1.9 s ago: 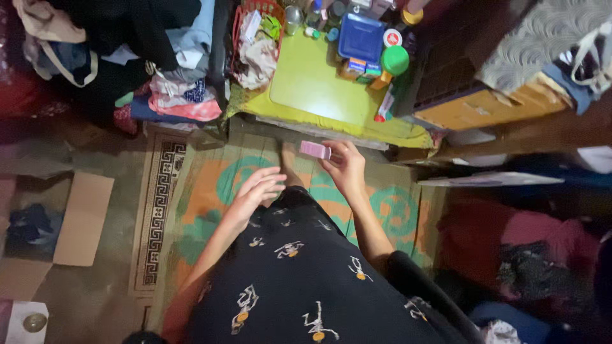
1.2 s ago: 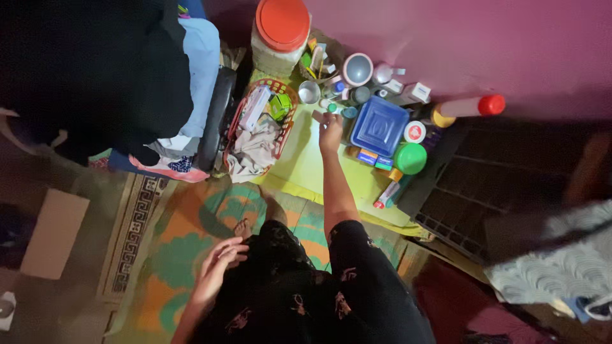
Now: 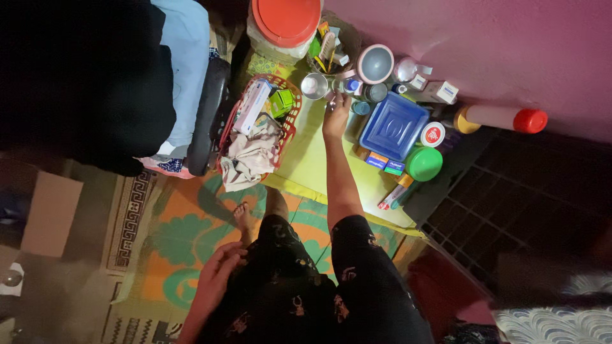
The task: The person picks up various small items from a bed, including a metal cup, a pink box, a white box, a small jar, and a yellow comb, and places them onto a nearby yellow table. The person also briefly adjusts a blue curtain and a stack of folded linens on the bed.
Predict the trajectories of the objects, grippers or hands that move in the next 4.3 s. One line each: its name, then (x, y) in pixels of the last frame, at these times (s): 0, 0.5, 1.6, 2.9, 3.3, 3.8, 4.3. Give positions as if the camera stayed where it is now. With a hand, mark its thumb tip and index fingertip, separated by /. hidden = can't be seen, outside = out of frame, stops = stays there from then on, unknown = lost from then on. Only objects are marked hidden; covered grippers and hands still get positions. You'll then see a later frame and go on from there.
left hand: (235, 255)/(241, 244) (234, 253)/(239, 241) outside unknown
right hand: (331, 104)/(337, 88) (331, 94)/(336, 92) (329, 180)/(328, 169) outside outside outside outside

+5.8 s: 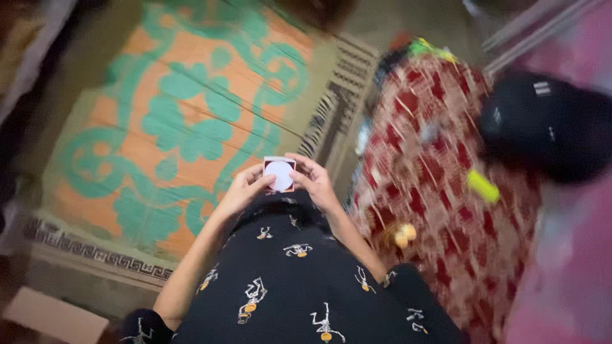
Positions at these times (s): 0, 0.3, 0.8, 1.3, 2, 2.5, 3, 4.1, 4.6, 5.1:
small box with round white top: (279, 175) (198, 176) (114, 157) (18, 75) outside outside outside outside outside hidden
left hand: (274, 179)/(280, 167) (186, 181)/(195, 169) (110, 158)/(87, 147) (12, 85)/outside outside outside outside outside outside outside
right hand: (291, 174)/(288, 156) (203, 170)/(195, 155) (113, 144)/(103, 136) (3, 56)/outside outside outside outside outside outside outside

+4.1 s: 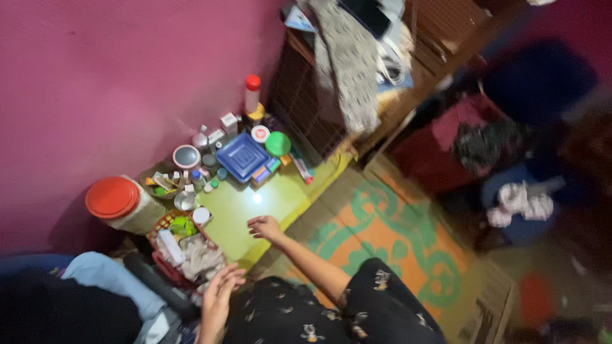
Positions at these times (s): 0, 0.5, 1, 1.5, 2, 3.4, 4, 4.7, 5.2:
left hand: (232, 279)/(236, 267) (311, 332)/(319, 324) outside outside outside outside outside outside outside
right hand: (249, 224)/(245, 222) (325, 334)/(320, 323) outside outside outside outside outside outside outside

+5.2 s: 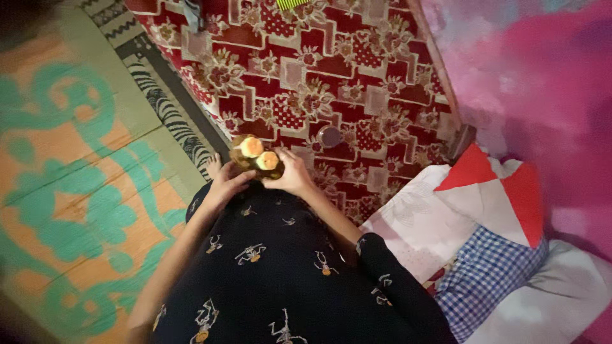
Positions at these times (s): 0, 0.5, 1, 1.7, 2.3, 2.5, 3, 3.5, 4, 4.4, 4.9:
golden tray with two orange-lidded jars: (257, 158) (211, 170) (82, 236) outside outside outside outside outside outside outside outside
left hand: (247, 173)/(240, 160) (207, 184)/(207, 167) (70, 271)/(71, 248) outside outside outside outside outside outside outside outside
right hand: (264, 181)/(277, 146) (243, 155)/(220, 143) (24, 204)/(27, 227) outside outside outside outside outside outside outside outside

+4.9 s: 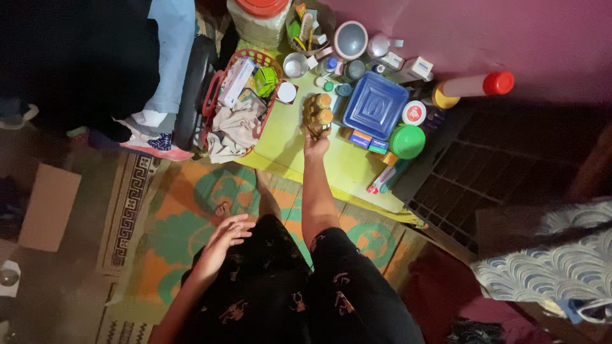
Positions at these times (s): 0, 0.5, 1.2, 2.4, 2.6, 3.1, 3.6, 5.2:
golden tray with two orange-lidded jars: (320, 113) (320, 108) (318, 111) (310, 93) (310, 92) (311, 91) (316, 169) (427, 147)
left hand: (236, 227)/(246, 217) (236, 222)/(245, 213) (228, 222)/(238, 213) (225, 217)/(235, 211) (224, 216)/(234, 210) (224, 214)/(231, 209) (226, 215)/(234, 209) (264, 204)/(271, 198)
right hand: (334, 122)/(332, 111) (329, 120)/(329, 109) (320, 121)/(326, 110) (315, 111)/(321, 101) (320, 99)/(325, 90) (293, 106)/(319, 103) (308, 182)/(322, 177) (394, 175)/(390, 168)

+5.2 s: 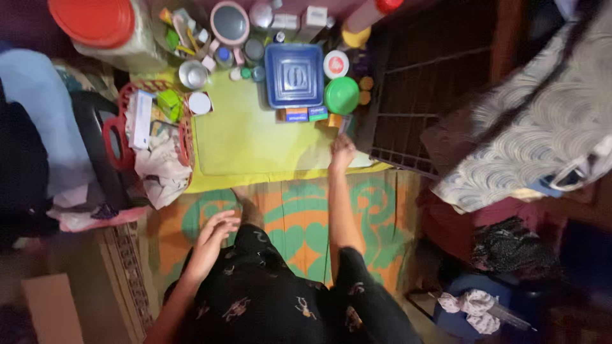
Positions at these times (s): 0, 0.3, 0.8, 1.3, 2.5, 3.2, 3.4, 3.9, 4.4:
left hand: (225, 224)/(231, 214) (228, 219)/(225, 200) (203, 250)/(212, 232) outside outside outside outside outside outside
right hand: (344, 134)/(338, 129) (279, 192)/(280, 176) (218, 272)/(225, 256) outside outside outside outside outside outside

